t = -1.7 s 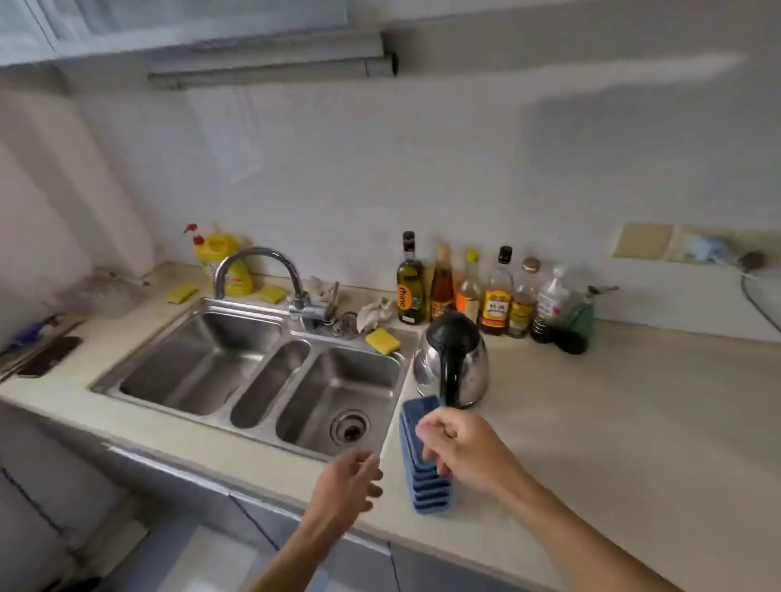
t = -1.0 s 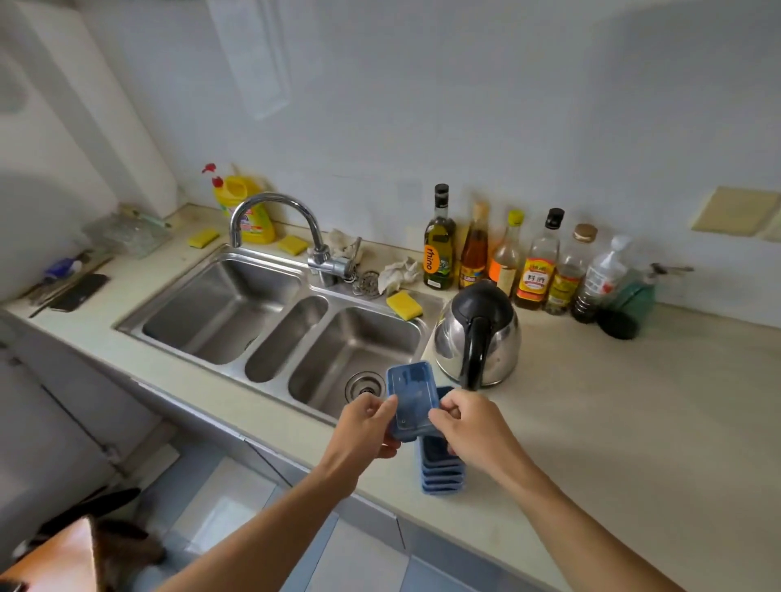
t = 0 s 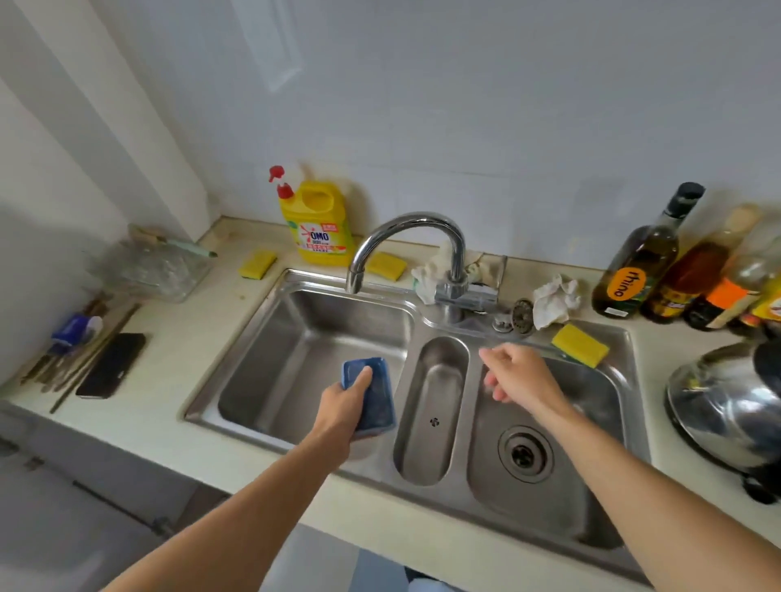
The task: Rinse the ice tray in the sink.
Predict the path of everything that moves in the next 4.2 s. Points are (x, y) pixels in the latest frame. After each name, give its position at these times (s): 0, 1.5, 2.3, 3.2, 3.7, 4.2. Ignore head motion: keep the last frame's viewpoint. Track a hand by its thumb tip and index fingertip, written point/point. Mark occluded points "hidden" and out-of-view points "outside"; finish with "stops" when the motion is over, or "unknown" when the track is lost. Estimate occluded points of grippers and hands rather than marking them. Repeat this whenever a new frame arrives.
blue ice cube tray: (369, 398) (364, 322) (364, 333) (366, 322) (364, 331) (364, 333)
clear plastic tray lid: (369, 393) (365, 319) (369, 334) (434, 373) (442, 471) (447, 480)
left hand: (371, 371)/(372, 386) (348, 293)/(368, 312) (360, 304)/(369, 320) (369, 299)/(370, 314) (368, 305)/(368, 321) (371, 315)/(369, 316)
right hand: (482, 349)/(484, 367) (370, 311)/(389, 302) (355, 316)/(357, 323) (417, 400)/(445, 385) (450, 504)/(467, 456) (460, 502)/(469, 455)

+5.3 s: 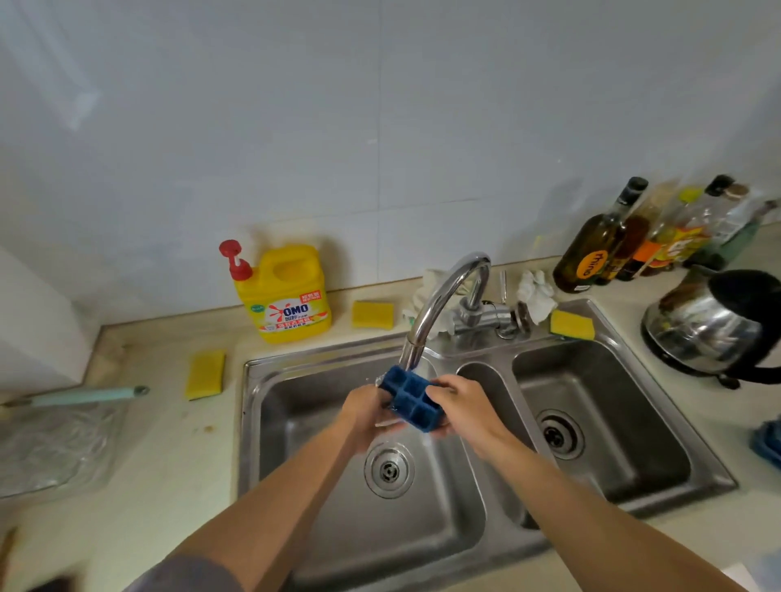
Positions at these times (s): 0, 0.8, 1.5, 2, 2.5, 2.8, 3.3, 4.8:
blue ice cube tray: (411, 398) (410, 381) (393, 375) (394, 384) (400, 386) (398, 384) (404, 385) (397, 402)
left hand: (391, 402)/(400, 391) (385, 379)/(390, 372) (388, 385)/(384, 367) (383, 387)/(366, 359) (389, 393)/(394, 379) (394, 390)/(403, 383) (391, 381)/(399, 370) (391, 387)/(388, 381)
right hand: (426, 391)/(423, 389) (424, 393)/(416, 380) (407, 386)/(403, 379) (413, 394)/(405, 395) (416, 402)/(408, 402) (416, 397)/(406, 389) (404, 382)/(404, 381) (417, 392)/(407, 386)

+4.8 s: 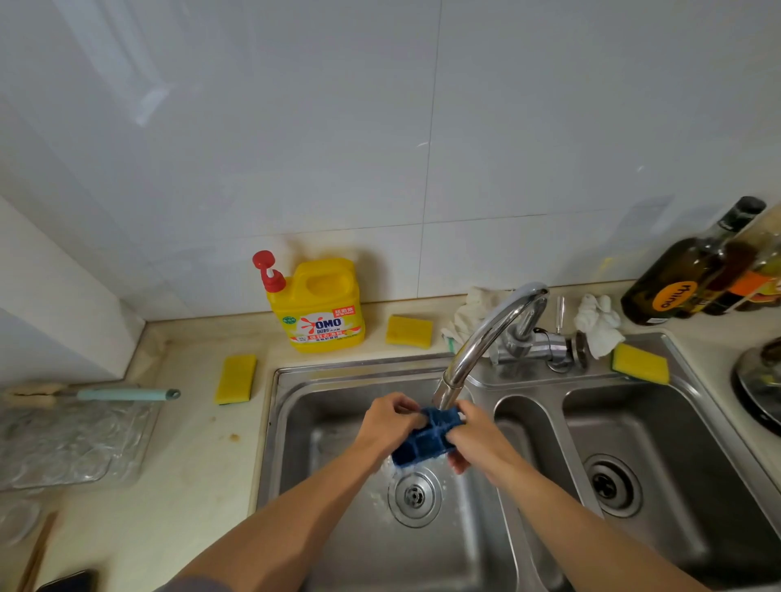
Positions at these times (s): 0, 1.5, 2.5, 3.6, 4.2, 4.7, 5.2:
blue ice cube tray: (427, 437) (441, 414) (433, 425) (446, 429) (430, 430) (480, 444) (511, 454)
left hand: (422, 419)/(420, 412) (420, 415)/(429, 404) (398, 393)/(421, 410) (405, 398)/(437, 417) (384, 400)/(406, 411) (446, 407)/(456, 418) (435, 451)/(437, 466)
right hand: (451, 430)/(440, 420) (459, 417)/(457, 397) (463, 397)/(439, 420) (483, 389)/(459, 409) (459, 391)/(434, 414) (496, 420)/(477, 436) (508, 453)/(514, 446)

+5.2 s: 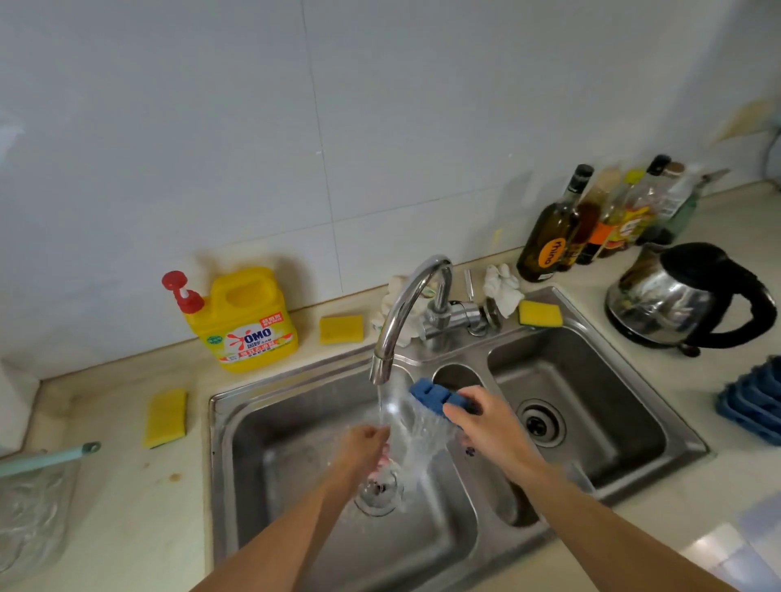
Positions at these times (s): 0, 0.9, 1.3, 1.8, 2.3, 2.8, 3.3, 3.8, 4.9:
blue ice cube tray: (442, 399) (627, 371) (610, 402) (615, 388) (629, 392) (684, 400) (738, 456) (739, 450) (739, 450)
blue ice cube tray: hidden outside outside outside outside outside outside outside (400, 421)
clear plastic tray lid: hidden outside outside outside outside outside outside outside (412, 413)
left hand: (385, 429)/(389, 443) (523, 413)/(525, 433) (534, 407)/(545, 427) (549, 387)/(548, 400) (564, 392)/(564, 387) (653, 385)/(669, 388) (717, 426)/(717, 430) (686, 405)/(693, 415) (365, 384)/(399, 402)
right hand: (445, 407)/(449, 400) (642, 395)/(645, 372) (626, 417)/(622, 393) (628, 402)/(627, 382) (643, 396)/(640, 391) (769, 372)/(749, 371) outside outside (398, 420)/(399, 415)

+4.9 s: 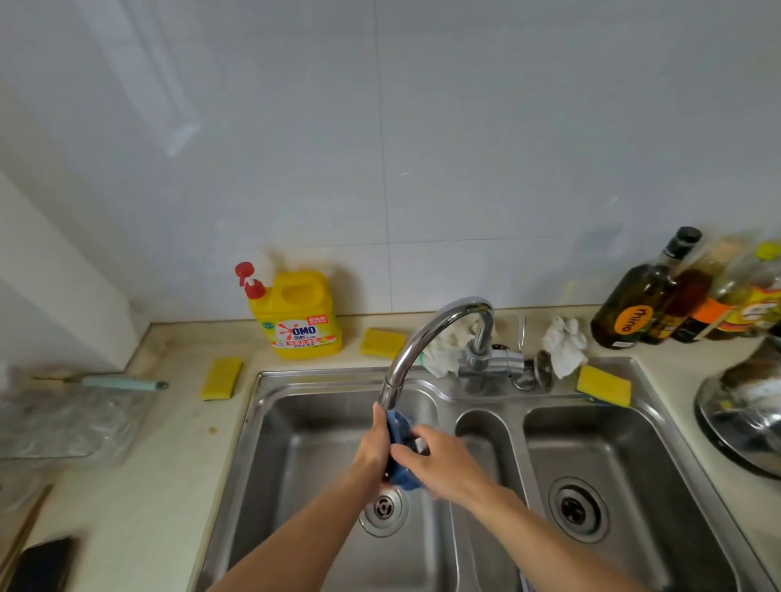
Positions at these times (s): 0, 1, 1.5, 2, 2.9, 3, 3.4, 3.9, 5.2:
blue ice cube tray: (400, 449) (363, 443) (388, 444) (395, 431) (399, 440) (399, 439) (402, 426) (372, 421) (398, 415)
clear plastic tray lid: (406, 446) (446, 409) (497, 449) (551, 577) (559, 577) stops
left hand: (379, 402)/(408, 430) (372, 391)/(363, 435) (403, 407)/(390, 434) (418, 402)/(399, 424) (383, 411)/(401, 421) (377, 412)/(400, 418) (365, 403)/(388, 414) (352, 413)/(360, 405) (376, 418)/(378, 428)
right hand: (390, 448)/(398, 443) (444, 422)/(450, 424) (487, 465)/(500, 454) outside/(573, 551) (491, 500)/(505, 454) (447, 469)/(465, 441) (417, 423)/(418, 418) (388, 417)/(386, 422) (409, 432)/(414, 412)

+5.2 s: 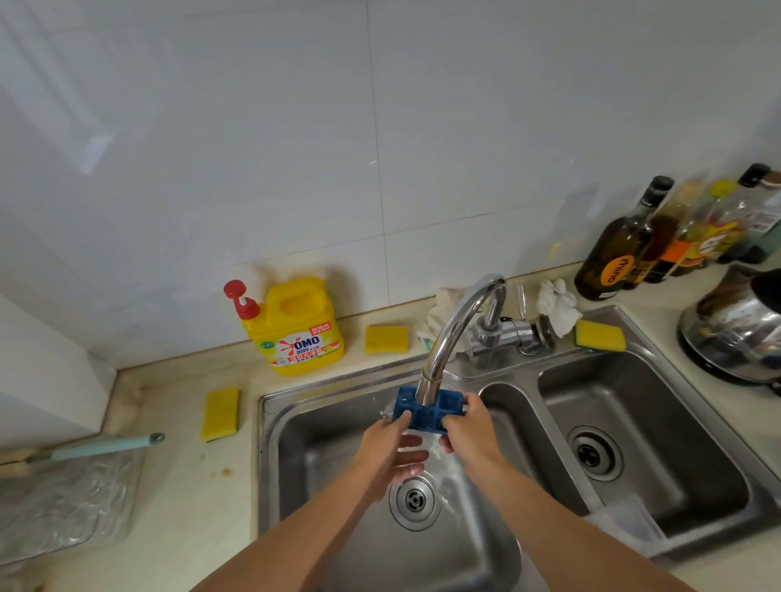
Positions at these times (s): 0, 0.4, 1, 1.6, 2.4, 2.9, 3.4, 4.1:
blue ice cube tray: (428, 409) (418, 406) (421, 421) (430, 419) (408, 404) (416, 398) (438, 402) (406, 433)
left hand: (410, 417)/(413, 426) (421, 424)/(426, 412) (412, 418)/(409, 403) (429, 424)/(437, 411) (404, 397)/(398, 382) (411, 397)/(411, 385) (432, 407)/(437, 393) (392, 424)/(401, 429)
right hand: (446, 423)/(446, 402) (430, 422)/(432, 393) (441, 437)/(431, 430) (446, 434)/(440, 428) (427, 435)/(413, 424) (438, 422)/(429, 418) (461, 411)/(459, 412) (427, 437)/(421, 443)

